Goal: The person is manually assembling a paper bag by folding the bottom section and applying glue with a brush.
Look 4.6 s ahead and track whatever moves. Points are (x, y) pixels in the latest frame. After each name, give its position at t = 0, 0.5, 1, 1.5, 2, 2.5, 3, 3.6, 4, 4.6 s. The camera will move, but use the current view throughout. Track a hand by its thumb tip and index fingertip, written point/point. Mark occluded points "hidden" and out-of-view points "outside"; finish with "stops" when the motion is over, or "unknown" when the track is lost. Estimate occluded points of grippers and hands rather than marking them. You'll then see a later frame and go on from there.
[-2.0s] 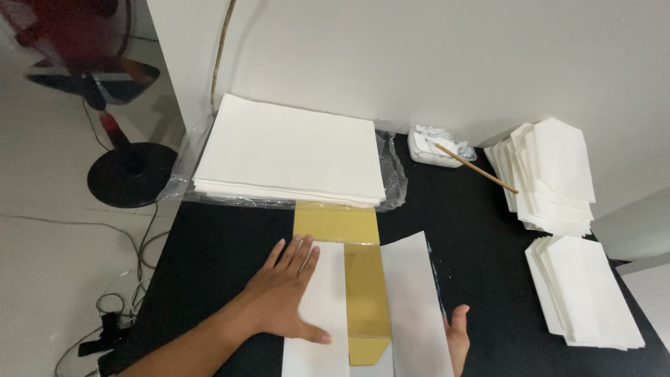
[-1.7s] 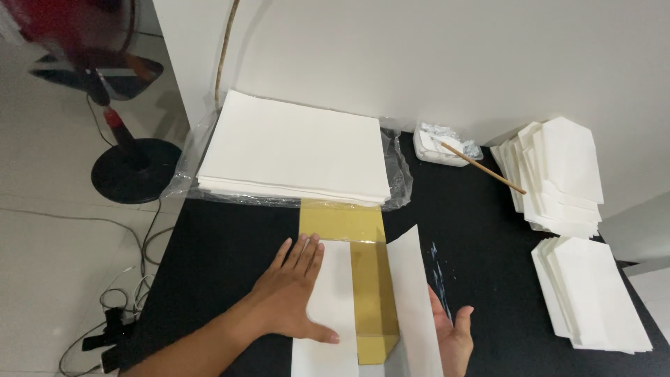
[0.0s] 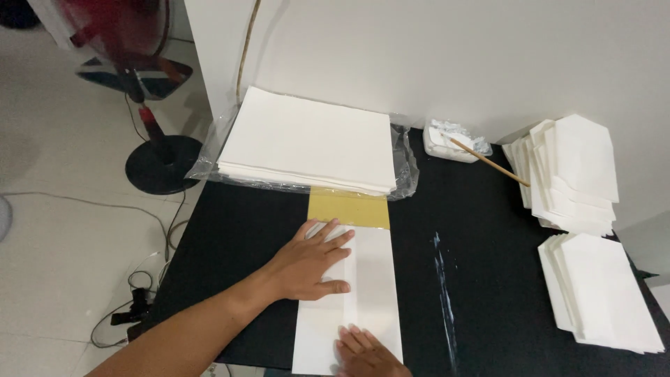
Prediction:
left hand: (350, 289)/(349, 252) (347, 279)/(357, 245) (355, 285)/(357, 248) (366, 292)/(358, 237) (354, 300)/(357, 244) (353, 310)/(338, 238) (345, 351)/(339, 291) outside (354, 367)/(348, 338) outside/(350, 315)
right hand: outside/(335, 348) (347, 327)/(348, 290) (341, 367)/(334, 331) (346, 356)/(332, 339) (364, 320)/(369, 288) (347, 277)/(358, 248) (342, 246)/(362, 236) (348, 230)/(365, 241) stops

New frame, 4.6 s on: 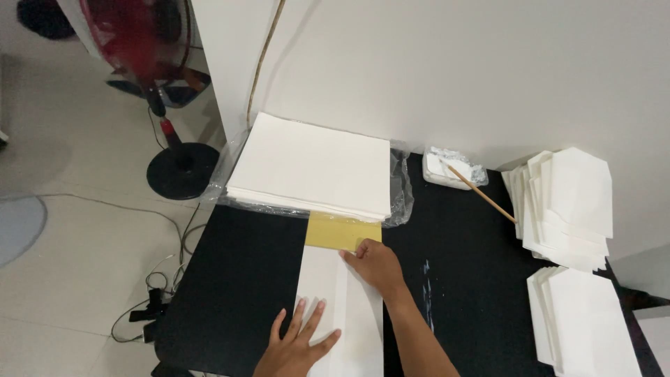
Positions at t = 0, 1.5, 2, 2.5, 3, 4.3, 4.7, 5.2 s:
left hand: outside/(341, 332) outside/(338, 327) outside/(335, 332) outside/(337, 335) (333, 374)/(341, 356) (323, 347)/(341, 332) (322, 347)/(342, 329) (323, 326)/(337, 314)
right hand: (342, 252)/(359, 263) outside/(350, 334) outside/(341, 366) outside/(342, 374) (343, 373)/(345, 357) (355, 357)/(350, 325) (369, 360)/(350, 329) (357, 348)/(350, 323)

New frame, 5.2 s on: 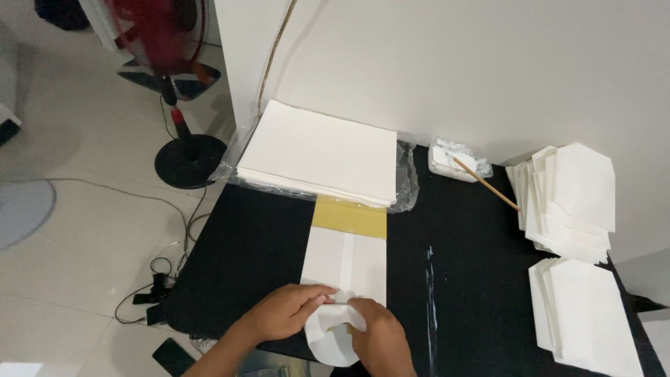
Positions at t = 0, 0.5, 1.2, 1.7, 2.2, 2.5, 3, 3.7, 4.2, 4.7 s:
left hand: (323, 298)/(337, 290) (310, 329)/(338, 289) (325, 304)/(337, 285) (327, 296)/(333, 276) (329, 300)/(339, 267) (330, 307)/(335, 266) (331, 321)/(341, 296) (339, 355)/(344, 291) stops
right hand: (356, 325)/(349, 301) (352, 317)/(352, 296) (349, 301)/(349, 291) (354, 288)/(358, 282) (365, 302)/(370, 290) (355, 311)/(369, 286) (358, 323)/(363, 294) (341, 355)/(354, 288) (340, 345)/(354, 279) (338, 336)/(354, 273)

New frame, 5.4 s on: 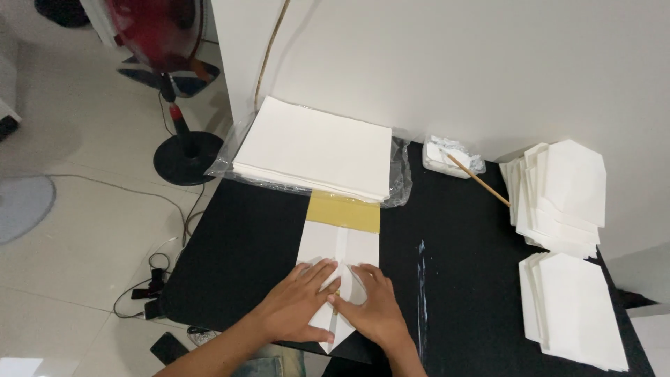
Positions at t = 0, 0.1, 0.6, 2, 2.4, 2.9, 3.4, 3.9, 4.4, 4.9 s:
left hand: (334, 339)/(340, 282) (334, 339)/(340, 285) (329, 300)/(338, 277) (328, 282)/(340, 266) (334, 301)/(339, 263) (324, 345)/(340, 261) (326, 359)/(337, 262) (316, 328)/(322, 268) (313, 323)/(321, 273) (322, 350)/(333, 265)
right hand: (332, 294)/(350, 266) (336, 288)/(350, 266) (341, 267)/(344, 256) (339, 259)/(343, 243) (350, 293)/(352, 268) (335, 342)/(345, 263) (334, 359)/(340, 261) (339, 345)/(353, 270) (354, 330)/(356, 277) (339, 349)/(344, 262)

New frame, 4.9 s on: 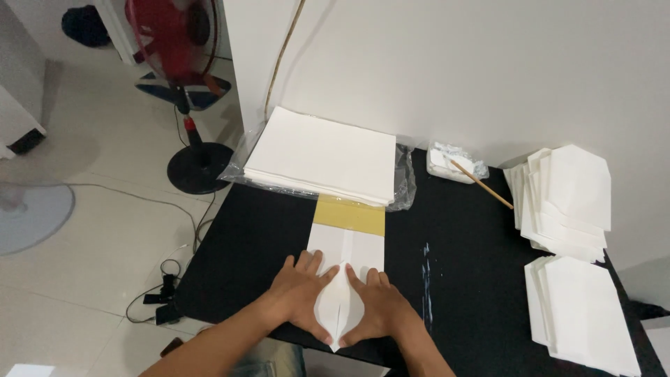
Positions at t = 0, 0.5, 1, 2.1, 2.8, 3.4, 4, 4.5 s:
left hand: (326, 347)/(338, 266) (325, 350)/(342, 262) (322, 337)/(333, 264) (326, 342)/(337, 261) (333, 352)/(334, 267) (328, 292)/(331, 265) (330, 283)/(334, 285) (330, 297)/(331, 298)
right hand: (343, 347)/(348, 264) (335, 351)/(347, 261) (346, 333)/(359, 277) (335, 351)/(346, 266) (329, 354)/(348, 267) (354, 289)/(357, 277) (352, 289)/(353, 285) (350, 300)/(347, 299)

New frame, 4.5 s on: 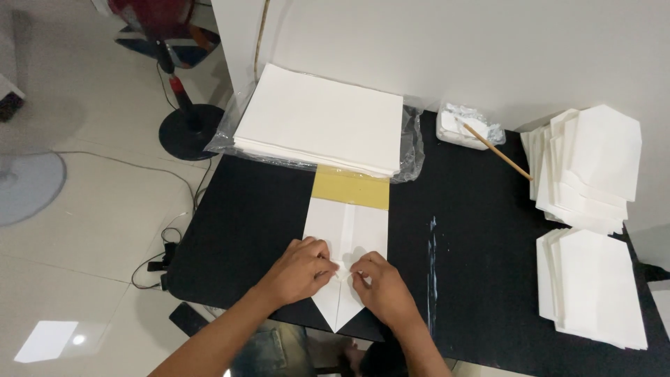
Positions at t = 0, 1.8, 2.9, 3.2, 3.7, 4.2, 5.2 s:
white paper bag being folded: (344, 264) (335, 248) (343, 263) stops
wooden glue brush: (496, 151) (524, 140) (438, 284) (426, 271) (418, 269) (422, 266) (429, 267)
left hand: (333, 273)/(334, 274) (324, 275)/(321, 267) (327, 254)/(333, 245) stops
right hand: (354, 276)/(351, 275) (530, 135)/(515, 134) (420, 272)/(408, 273) (406, 263)/(398, 266) (386, 266)/(385, 259) (385, 260)/(382, 255) (389, 256)/(386, 252)

